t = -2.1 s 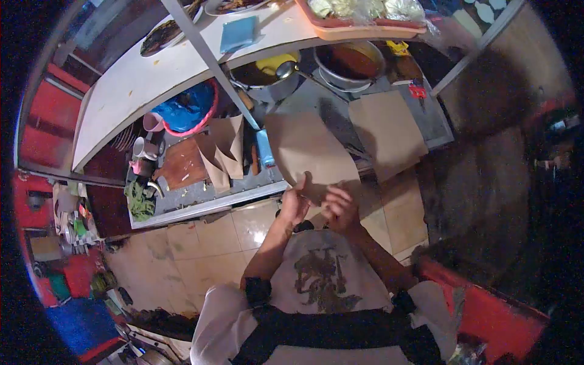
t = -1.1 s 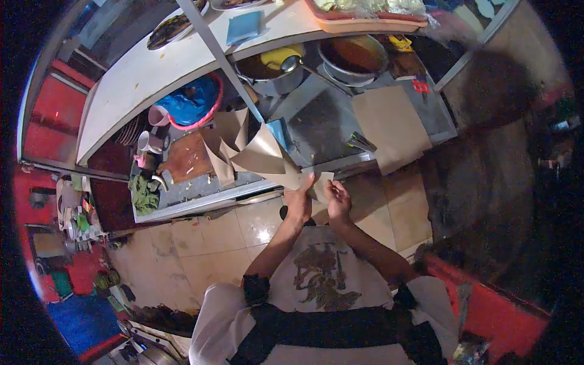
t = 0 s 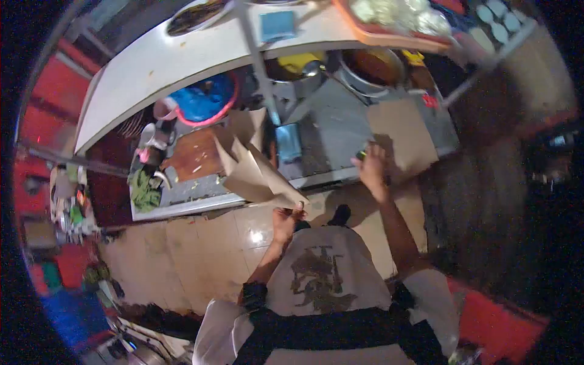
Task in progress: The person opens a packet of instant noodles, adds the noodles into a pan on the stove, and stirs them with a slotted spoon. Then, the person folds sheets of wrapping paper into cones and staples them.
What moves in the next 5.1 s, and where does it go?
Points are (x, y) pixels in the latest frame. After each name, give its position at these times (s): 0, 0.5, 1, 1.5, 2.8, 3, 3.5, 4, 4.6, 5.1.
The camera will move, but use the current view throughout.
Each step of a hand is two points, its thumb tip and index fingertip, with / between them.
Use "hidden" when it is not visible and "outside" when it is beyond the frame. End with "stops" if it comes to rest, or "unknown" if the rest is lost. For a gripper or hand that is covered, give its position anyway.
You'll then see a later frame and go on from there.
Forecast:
green and metal stapler: (365, 153) (301, 196) (325, 176) (371, 150) stops
brown wrapping paper sheet: (259, 178) (256, 180) (278, 161) (252, 151) stops
brown wrapping paper sheet: hidden hidden hidden (410, 136) (412, 138) (413, 138) (418, 135) (423, 132) (437, 141) (416, 142)
left hand: (301, 204)/(302, 206) (294, 196)/(293, 196) (309, 185)/(309, 183) (321, 183)/(305, 180) (399, 164)/(397, 165) (402, 164)/(399, 164) (409, 160)/(404, 161) (409, 161)/(401, 165) (428, 162)/(433, 166) (429, 163)/(418, 158)
right hand: (356, 160)/(367, 146) (301, 199)/(304, 190) (327, 180)/(329, 169) (402, 172)/(401, 159) (434, 167)/(434, 165) (438, 160)/(438, 160) (437, 158)/(439, 157) (441, 156)/(442, 158) (441, 177)/(444, 168) (433, 172)/(431, 171)

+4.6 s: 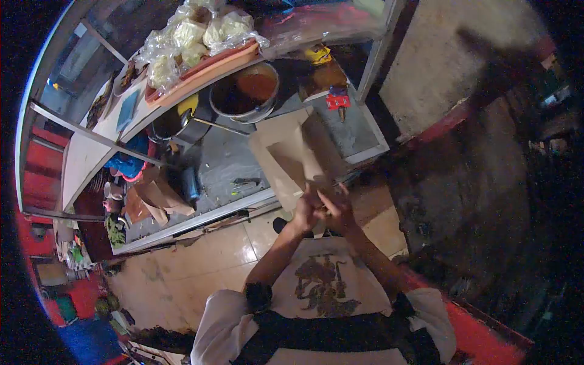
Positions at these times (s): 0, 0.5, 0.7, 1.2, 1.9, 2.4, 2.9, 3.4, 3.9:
green and metal stapler: (246, 182) (246, 182) (246, 182) (246, 182) (237, 200) (339, 150) (362, 146) stops
brown wrapping paper sheet: (299, 162) (255, 174) (239, 185) (208, 206) (191, 214) (212, 172) stops
brown wrapping paper sheet: hidden hidden hidden hidden hidden (291, 154) (291, 154) (291, 153) (294, 174)
left hand: (307, 185)/(323, 185) (297, 189)/(290, 184) (280, 195)/(276, 190) (249, 227)/(250, 229) (227, 208)/(225, 206) (243, 193)/(232, 189) (265, 202)/(263, 200) (271, 180)/(290, 178) (291, 198)/(307, 195)
right hand: (324, 201)/(326, 190) (312, 197)/(312, 195) (294, 205)/(292, 202) (255, 218)/(252, 214) (235, 204)/(234, 194) (328, 158)/(334, 146) (296, 195)/(290, 183) (294, 198)/(295, 196) (330, 202)/(337, 196)

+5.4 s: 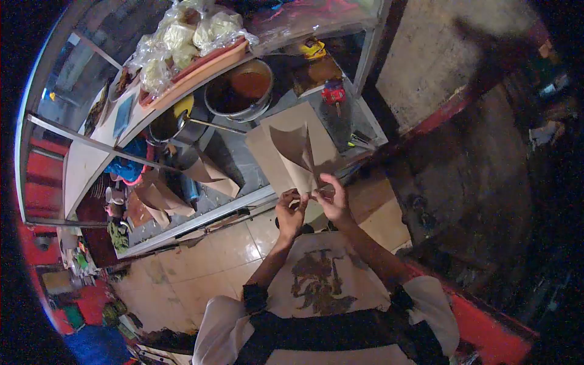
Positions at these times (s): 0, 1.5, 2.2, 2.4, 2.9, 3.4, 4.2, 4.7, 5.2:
brown wrapping paper sheet: (295, 158) (218, 161) (212, 166) stops
brown wrapping paper sheet: hidden (292, 153) (293, 144) (293, 144) (294, 144) (295, 146) (283, 179) (262, 168) (246, 171)
left hand: (306, 195)/(303, 199) (241, 184)/(227, 181) (290, 182)/(296, 182) (289, 180)/(292, 177) (288, 181)/(287, 178) (286, 187)/(285, 184) (280, 201)/(296, 195) (275, 191)/(290, 181) (289, 189)/(282, 184)
right hand: (316, 190)/(321, 181) (337, 150)/(342, 138) (300, 176)/(298, 174) (301, 178)/(302, 177) (298, 188)/(295, 183) (301, 181)/(301, 174) (329, 201)/(332, 198) (305, 212)/(305, 202) (300, 198)/(298, 198)

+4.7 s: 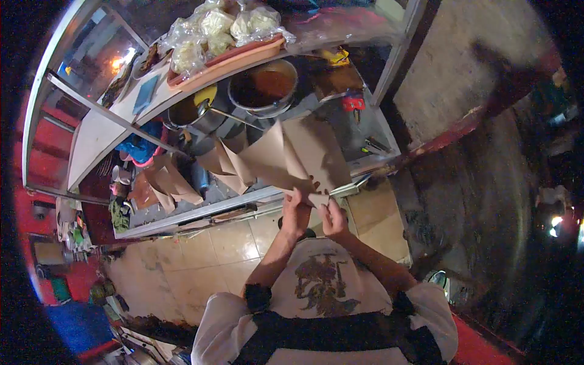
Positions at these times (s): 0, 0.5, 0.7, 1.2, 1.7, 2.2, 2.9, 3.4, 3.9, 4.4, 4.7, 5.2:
green and metal stapler: (377, 147) (377, 147) (377, 147) (377, 147) (373, 148) (304, 190) (369, 147) stops
brown wrapping paper sheet: (281, 162) (262, 164) (282, 156) (286, 156) (261, 164) (252, 170) (195, 172) (194, 177) stops
brown wrapping paper sheet: hidden hidden hidden hidden hidden hidden (303, 156) (303, 156) (298, 159) (296, 183) (290, 181) (267, 171)
left hand: (292, 186)/(306, 179) (305, 186)/(298, 181) (309, 189)/(307, 188) (309, 199)/(306, 204) (300, 195)/(296, 194) (295, 197)/(293, 201) (211, 197)/(200, 193) (276, 196)/(274, 191) (279, 180)/(299, 183) (292, 201)/(308, 196) (285, 196)/(305, 190) (301, 189)/(303, 184)
right hand: (316, 212)/(318, 202) (313, 198)/(311, 197) (311, 202)/(312, 200) (321, 193)/(328, 179) (363, 157)/(368, 143) (299, 193)/(299, 187) (334, 176)/(336, 160) (309, 195)/(308, 184) (302, 201)/(302, 194) (333, 202)/(336, 199) (314, 225)/(313, 213) (323, 200)/(322, 196)

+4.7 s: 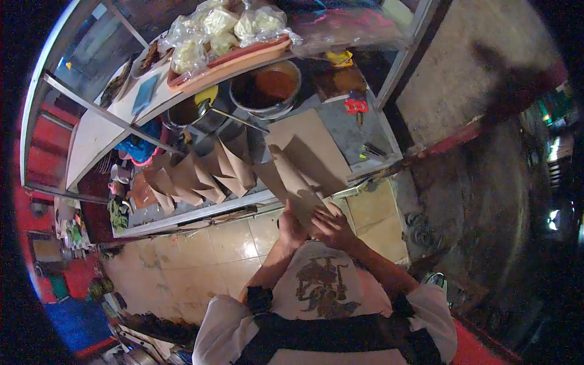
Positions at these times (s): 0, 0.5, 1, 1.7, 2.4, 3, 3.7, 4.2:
green and metal stapler: (373, 151) (373, 151) (373, 151) (368, 154) (307, 206) (377, 144) stops
brown wrapping paper sheet: (292, 185) (269, 174) (289, 171) (259, 190) (259, 204) (208, 163) stops
left hand: (287, 200)/(308, 195) (303, 193)/(305, 187) (313, 203)/(311, 194) (298, 212)/(298, 217) (292, 213)/(292, 206) (230, 188)/(209, 181) (293, 185)/(304, 189) (289, 187)/(301, 192)
right hand: (316, 230)/(315, 218) (325, 204)/(324, 200) (312, 214)/(312, 210) (359, 161)/(367, 150) (304, 204)/(304, 200) (315, 192)/(307, 181) (306, 190)/(309, 187) (309, 197)/(308, 193)

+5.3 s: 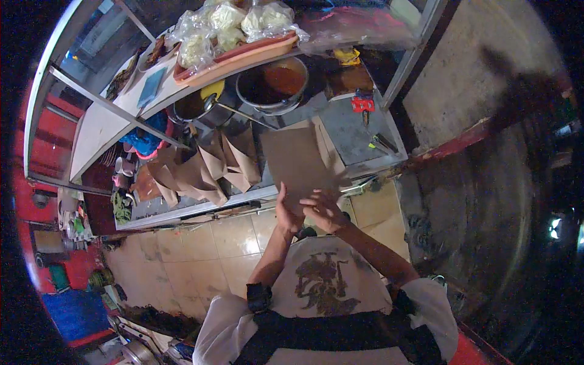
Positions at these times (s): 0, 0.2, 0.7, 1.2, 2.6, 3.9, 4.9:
green and metal stapler: (382, 143) (382, 143) (382, 143) (382, 143) (382, 143) (370, 151) (382, 148)
brown wrapping paper sheet: (299, 164) (304, 168) (302, 167) (291, 159) (263, 177) (199, 149) (210, 140)
left hand: (282, 186)/(301, 182) (292, 187)/(302, 186) (294, 181)/(309, 177) (288, 180)/(309, 172) (309, 202)/(309, 204) (219, 181)/(204, 172) (285, 189)/(284, 191)
right hand: (309, 211)/(306, 207) (327, 200)/(331, 195) (341, 193)/(342, 192) (322, 209)/(320, 196) (338, 178)/(343, 164) (362, 153)/(371, 142) (315, 199)/(322, 184)

